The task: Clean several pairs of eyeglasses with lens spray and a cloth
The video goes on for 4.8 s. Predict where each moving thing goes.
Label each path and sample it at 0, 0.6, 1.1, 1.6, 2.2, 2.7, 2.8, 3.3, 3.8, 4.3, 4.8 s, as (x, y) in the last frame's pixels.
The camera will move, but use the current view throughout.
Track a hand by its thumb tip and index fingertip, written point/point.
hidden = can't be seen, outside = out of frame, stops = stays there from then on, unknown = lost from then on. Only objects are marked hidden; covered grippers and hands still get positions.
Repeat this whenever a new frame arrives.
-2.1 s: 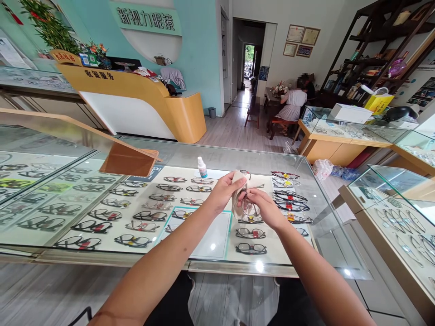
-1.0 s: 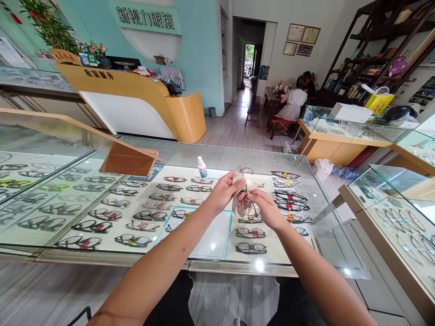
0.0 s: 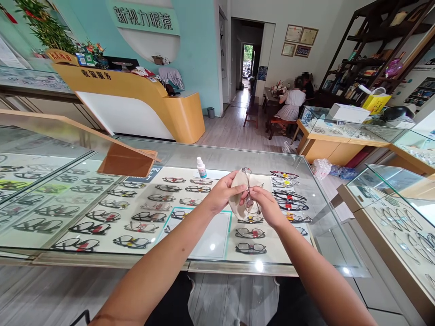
clear-framed eyeglasses: (247, 190) (247, 190) (247, 190) (248, 186) (260, 179) stops
beige cleaning cloth: (240, 193) (239, 194) (239, 194) (239, 193) (245, 200) (247, 202) (248, 201) (248, 201) (248, 200) (248, 204) (248, 204)
left hand: (249, 185)/(247, 180) (249, 185)/(245, 186) (249, 185)/(245, 185) (239, 170)/(244, 182) (249, 180)/(252, 191) (255, 186)/(254, 199) (259, 194)/(255, 200) (253, 183)/(257, 189) (260, 193)/(262, 188) (254, 185)/(258, 189) (258, 188)/(257, 190)
right hand: (248, 191)/(244, 200) (247, 193)/(242, 201) (249, 191)/(244, 201) (253, 186)/(245, 195) (264, 180)/(254, 182) (258, 183)/(249, 183) (258, 183)/(249, 183) (255, 184)/(246, 183) (259, 182)/(251, 183) (259, 181)/(251, 183) (257, 182)/(248, 186)

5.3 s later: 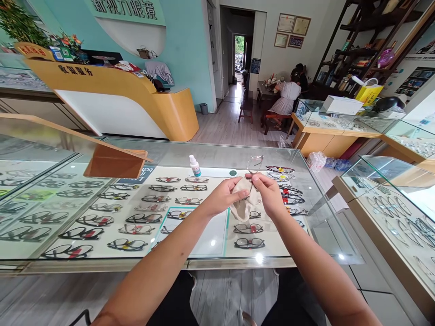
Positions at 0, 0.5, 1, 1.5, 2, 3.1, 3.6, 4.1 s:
clear-framed eyeglasses: (254, 173) (252, 176) (251, 175) (252, 175) (249, 176) (257, 177) (254, 183) (248, 184)
beige cleaning cloth: (243, 199) (242, 200) (240, 201) (241, 201) (241, 202) (230, 189) stops
left hand: (252, 192)/(253, 186) (248, 185)/(251, 188) (247, 184)/(251, 186) (246, 181)/(249, 187) (245, 180)/(248, 187) (216, 160)/(223, 171) (246, 191)/(237, 155) (248, 191)/(243, 170)
right hand: (252, 177)/(246, 181) (252, 178)/(246, 183) (251, 178)/(246, 183) (250, 178)/(246, 183) (250, 179)/(244, 180) (261, 172)/(256, 176) (257, 179)/(253, 188) (255, 182)/(250, 193)

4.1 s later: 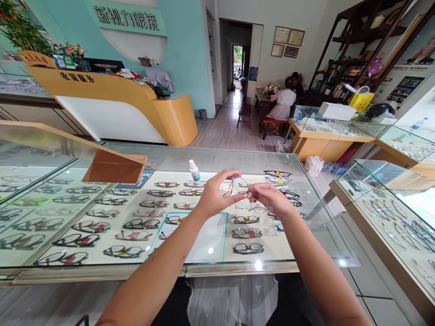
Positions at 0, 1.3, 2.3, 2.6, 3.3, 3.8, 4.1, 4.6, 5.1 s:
clear-framed eyeglasses: (246, 188) (253, 107) (254, 112) (257, 110) (259, 111) (255, 113) stops
left hand: (247, 195)/(241, 174) (247, 112)/(216, 81) (251, 120)/(221, 88) (249, 120)/(220, 87) (250, 120)/(221, 98) (249, 122)/(219, 97) stops
right hand: (253, 186)/(249, 197) (273, 130)/(296, 95) (265, 123)/(287, 101) (268, 122)/(287, 99) (267, 123)/(284, 107) (266, 123)/(277, 110) (266, 125)/(275, 110) (265, 126)/(274, 109) (265, 126)/(273, 107)

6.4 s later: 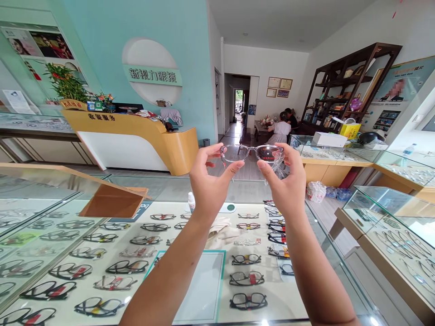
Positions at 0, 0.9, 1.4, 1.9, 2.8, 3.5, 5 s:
right hand: (261, 162)/(273, 145) (258, 165)/(263, 147) (260, 164)/(269, 148) (262, 163)/(274, 146) (260, 164)/(270, 148) (260, 163)/(271, 145) (280, 151)/(267, 149)

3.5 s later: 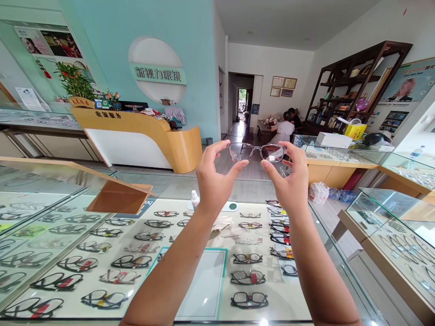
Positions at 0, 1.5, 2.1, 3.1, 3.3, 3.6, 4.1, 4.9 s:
clear-framed eyeglasses: (256, 153) (256, 155) (252, 155) (254, 154) (254, 155) (255, 156) (259, 168) (257, 169)
left hand: (249, 161)/(231, 144) (251, 163)/(231, 142) (249, 161)/(229, 141) (247, 162)/(229, 141) (249, 163)/(231, 143) (248, 163)/(231, 142) (257, 175)/(250, 151) (258, 179)/(244, 143)
right hand: (265, 161)/(276, 144) (285, 150)/(272, 148) (278, 150)/(265, 160) (284, 153)/(271, 148) (285, 153)/(268, 150) (285, 154)/(273, 146) (263, 170)/(259, 171) (261, 174)/(259, 177)

